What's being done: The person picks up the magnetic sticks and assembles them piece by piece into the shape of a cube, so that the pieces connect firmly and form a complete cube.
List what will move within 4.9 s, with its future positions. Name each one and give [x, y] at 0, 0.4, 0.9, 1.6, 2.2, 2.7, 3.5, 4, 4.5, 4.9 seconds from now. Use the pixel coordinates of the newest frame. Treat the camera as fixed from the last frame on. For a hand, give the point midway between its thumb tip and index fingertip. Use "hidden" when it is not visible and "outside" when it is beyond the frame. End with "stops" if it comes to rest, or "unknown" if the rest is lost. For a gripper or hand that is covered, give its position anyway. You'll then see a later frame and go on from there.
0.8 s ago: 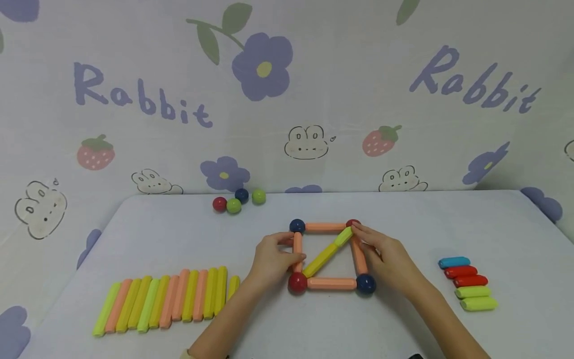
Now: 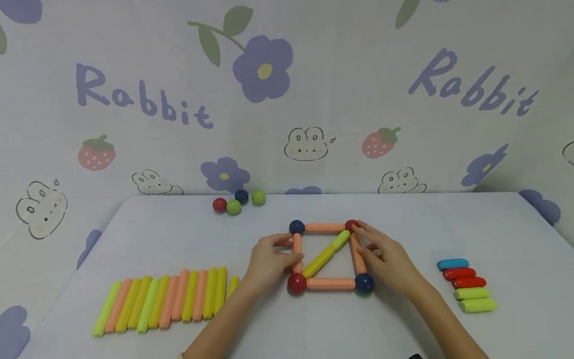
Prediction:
long yellow magnetic stick: [233, 289] [233, 289] [236, 311] [263, 286] [290, 211] [296, 207] stops
green magnetic ball: [233, 206] [233, 206] [233, 206] [233, 206] [233, 206] [233, 206] [234, 206] [241, 210] [269, 183] [291, 183]
left hand: [301, 239] [272, 241] [257, 275] [279, 254] [295, 197] [302, 193] [250, 198] [252, 204] [280, 181] [299, 182]

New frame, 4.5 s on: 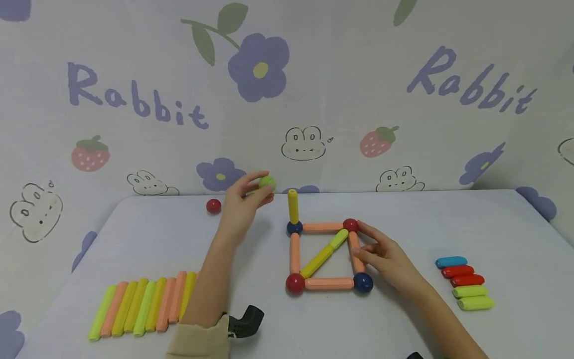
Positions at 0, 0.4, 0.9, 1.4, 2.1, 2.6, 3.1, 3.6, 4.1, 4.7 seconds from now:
green magnetic ball: [266, 183] [288, 183] stops
long yellow magnetic stick: [220, 291] [220, 291] [220, 291] [220, 291] [224, 303] [237, 313] [268, 279] [293, 263] stops
left hand: [277, 181] [296, 182] [286, 179] [245, 213] [247, 275] [261, 296] [281, 259] [300, 246] [295, 224] [240, 181]

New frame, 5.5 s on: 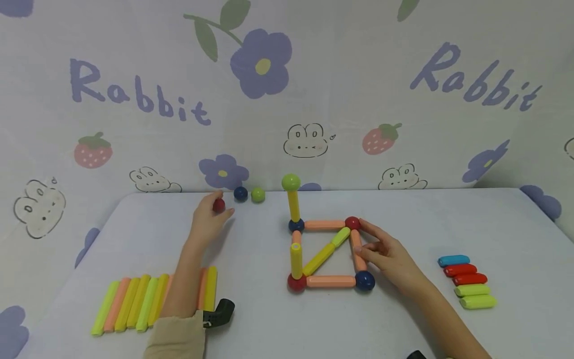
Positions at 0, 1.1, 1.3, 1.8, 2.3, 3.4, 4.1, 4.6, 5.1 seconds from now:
red magnetic ball: [219, 205] [237, 201] [245, 200] [281, 222] [295, 237] stops
long yellow magnetic stick: [211, 289] [211, 289] [211, 289] [211, 289] [211, 289] [211, 289] [231, 299] [238, 298] [252, 240]
left hand: [237, 199] [251, 199] [260, 199] [293, 222] [303, 235] [233, 235] [252, 278] [258, 279] [261, 220]

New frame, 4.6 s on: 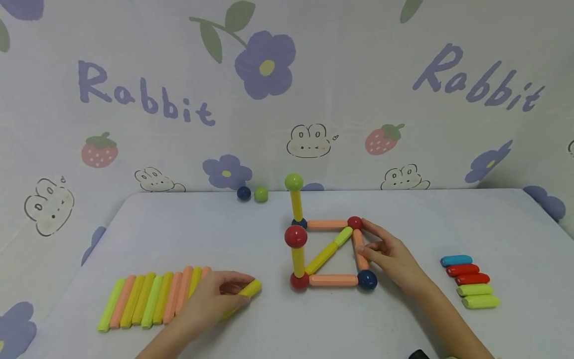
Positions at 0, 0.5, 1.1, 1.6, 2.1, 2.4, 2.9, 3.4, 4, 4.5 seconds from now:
long yellow magnetic stick: [243, 297] [257, 240] [281, 207] [289, 208] stops
long pink magnetic stick: [206, 271] [206, 271] [206, 271] [206, 271] [206, 271] [206, 271] [206, 271] [206, 271] [233, 303] [241, 309]
left hand: [261, 279] [264, 220] [280, 195] [290, 196] [292, 195] [287, 201] [243, 231] [223, 256] [252, 286] [260, 293]
right hand: [357, 230] [357, 229] [357, 229] [357, 230] [357, 229] [357, 230] [358, 230] [365, 227] [426, 228] [439, 248]

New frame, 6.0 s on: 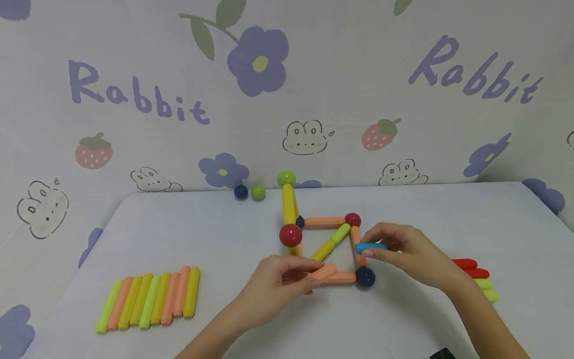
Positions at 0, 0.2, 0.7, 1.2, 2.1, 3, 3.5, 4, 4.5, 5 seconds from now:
long pink magnetic stick: [316, 276] [316, 276] [319, 281] [317, 281] [302, 308] [264, 248] [281, 246] [288, 246] stops
short blue magnetic stick: [371, 248] [361, 256] [352, 265] [350, 257] [333, 267] [252, 201] [263, 212] [282, 206] [288, 204] [288, 205]
left hand: [324, 265] [324, 265] [325, 268] [323, 267] [327, 268] [268, 214] [276, 218] [291, 214] [295, 209] [287, 188]
right hand: [360, 242] [351, 251] [342, 259] [341, 253] [336, 250] [350, 236] stops

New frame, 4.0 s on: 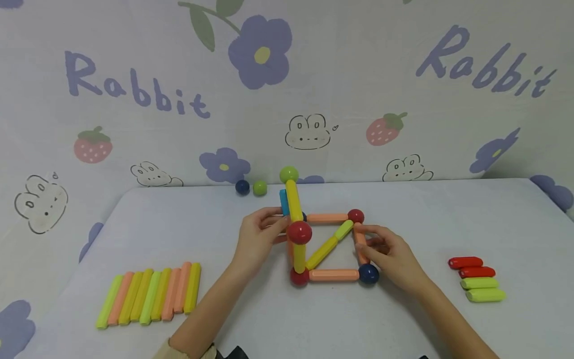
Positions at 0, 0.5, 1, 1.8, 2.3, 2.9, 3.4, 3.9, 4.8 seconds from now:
pink square magnetic frame with corner balls: [332, 246] [331, 246] [331, 245] [331, 246] [331, 246] [332, 246] [334, 242] [324, 238] [316, 245]
long yellow magnetic stick: hidden hidden hidden hidden hidden hidden [315, 190] [329, 183] [348, 194]
green magnetic ball: [289, 175] [289, 175] [289, 175] [289, 175] [289, 175] [290, 178] [310, 164] [329, 158] [353, 167]
long yellow magnetic stick: [300, 257] [300, 257] [300, 257] [300, 257] [300, 257] [308, 259] [300, 240] [285, 215] [288, 202]
red magnetic ball: [300, 232] [300, 232] [300, 232] [300, 232] [300, 232] [317, 235] [308, 219] [288, 196] [290, 181]
long yellow magnetic stick: [294, 200] [294, 200] [294, 200] [294, 200] [294, 200] [303, 204] [310, 190] [310, 176] [321, 174]
long pink magnetic stick: [290, 242] [294, 241] [293, 240] [297, 241] [297, 241] [296, 240] [296, 223] [301, 201] [309, 200]
short blue magnetic stick: [284, 202] [290, 201] [290, 202] [292, 204] [292, 204] [292, 204] [301, 191] [316, 181] [334, 182]
left hand: [293, 210] [298, 206] [289, 184] [291, 175] [285, 227] [304, 255] [297, 241] [290, 218] [294, 208]
right hand: [354, 231] [354, 232] [354, 231] [354, 232] [354, 232] [356, 229] [362, 227] [358, 235] [349, 259]

